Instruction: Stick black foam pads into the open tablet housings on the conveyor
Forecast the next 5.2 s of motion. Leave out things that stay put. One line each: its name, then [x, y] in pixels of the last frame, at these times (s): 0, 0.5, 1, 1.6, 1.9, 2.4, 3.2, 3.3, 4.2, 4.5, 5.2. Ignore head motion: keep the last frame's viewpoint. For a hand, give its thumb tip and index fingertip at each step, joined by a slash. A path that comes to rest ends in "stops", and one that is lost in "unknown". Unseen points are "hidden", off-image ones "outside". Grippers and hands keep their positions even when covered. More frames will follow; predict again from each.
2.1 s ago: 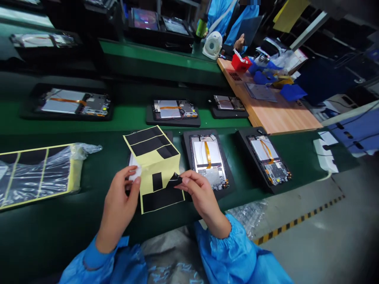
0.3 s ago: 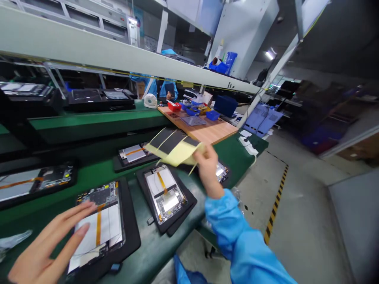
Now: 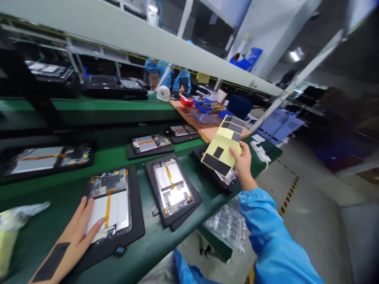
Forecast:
yellow backing sheet with black foam pads: [224, 145] [192, 167] stops
small black wired speaker module: [120, 251] [120, 251] [120, 251] [120, 251] [121, 243] [122, 229] [125, 238] [129, 235] [120, 241] stops
large black foam pad: [52, 262] outside outside outside outside [57, 283] outside outside outside outside outside
left hand: [96, 216]/[90, 196] [110, 232]/[113, 211] [125, 250]/[141, 224] [111, 268]/[124, 244] [114, 276]/[132, 260] [125, 229]/[125, 229] [112, 256]/[126, 241] [118, 257]/[132, 242] [108, 249]/[124, 239] [109, 249]/[125, 239] [109, 251]/[126, 242]
right hand: [228, 147]/[233, 141] [183, 179]/[181, 175] [87, 283]/outside [139, 259]/[140, 261] [158, 246]/[160, 228] [141, 244]/[157, 211] [134, 233]/[123, 216] [136, 231]/[128, 211] [132, 234]/[118, 222] [131, 233]/[122, 216] [138, 233]/[115, 237]

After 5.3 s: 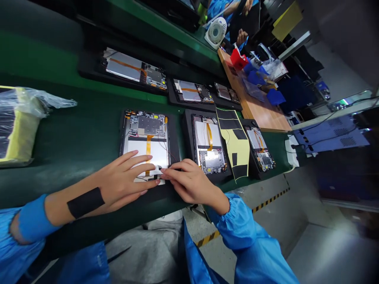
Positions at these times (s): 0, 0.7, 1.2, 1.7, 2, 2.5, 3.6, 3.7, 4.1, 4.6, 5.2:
large black foam pad: [85, 204] [89, 196] [86, 196] [85, 196] [87, 190] [83, 191] [95, 184] [94, 180] [96, 175] [114, 156] [130, 134]
left hand: [140, 184]/[157, 184] [147, 177]/[157, 181] [142, 182]/[154, 182] [140, 190]/[154, 188] [143, 190]/[155, 185] [134, 191]/[146, 188] [139, 190]/[149, 188] [138, 190]/[154, 189] [146, 184]/[159, 181] [158, 149]/[167, 151] [161, 137]/[164, 145]
right hand: [174, 181]/[156, 173] [181, 181]/[172, 175] [181, 180]/[167, 174] [183, 183]/[168, 177] [177, 182]/[167, 179] [170, 173]/[168, 180] [168, 172]/[172, 174] [173, 173]/[172, 174] [164, 192]/[160, 179] [174, 163]/[174, 158] [168, 162]/[167, 158]

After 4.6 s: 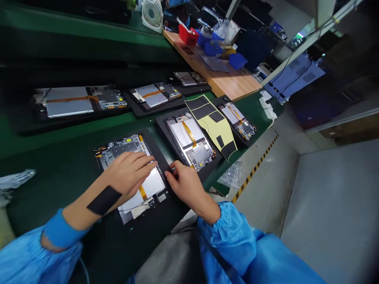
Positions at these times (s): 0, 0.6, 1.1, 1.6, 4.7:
large black foam pad: [104, 201] [111, 169] [111, 183] [113, 173] [114, 187]
left hand: [145, 171]/[155, 167] [144, 156]/[150, 161] [151, 169]/[160, 171] [153, 163]/[151, 171] [148, 170]/[149, 174]
right hand: [167, 173]/[166, 168] [161, 175]/[159, 172] [162, 168]/[158, 171] [162, 176]/[157, 175] [128, 165]/[131, 172]

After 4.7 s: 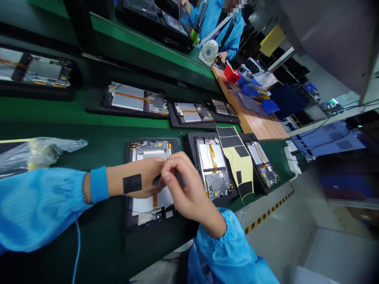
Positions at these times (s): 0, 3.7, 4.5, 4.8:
large black foam pad: [132, 184] hidden [144, 157] [144, 157]
small black foam pad: [157, 181] [175, 176] [175, 177] [171, 180]
right hand: [166, 172]/[167, 180] [177, 181]/[181, 181] [177, 181]/[181, 181] [172, 182]/[174, 183]

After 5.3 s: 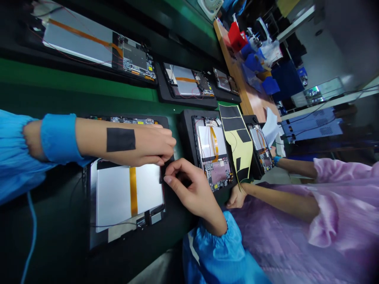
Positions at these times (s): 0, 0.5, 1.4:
right hand: [165, 177]/[167, 179] [163, 176]/[163, 180] [163, 172]/[161, 174]

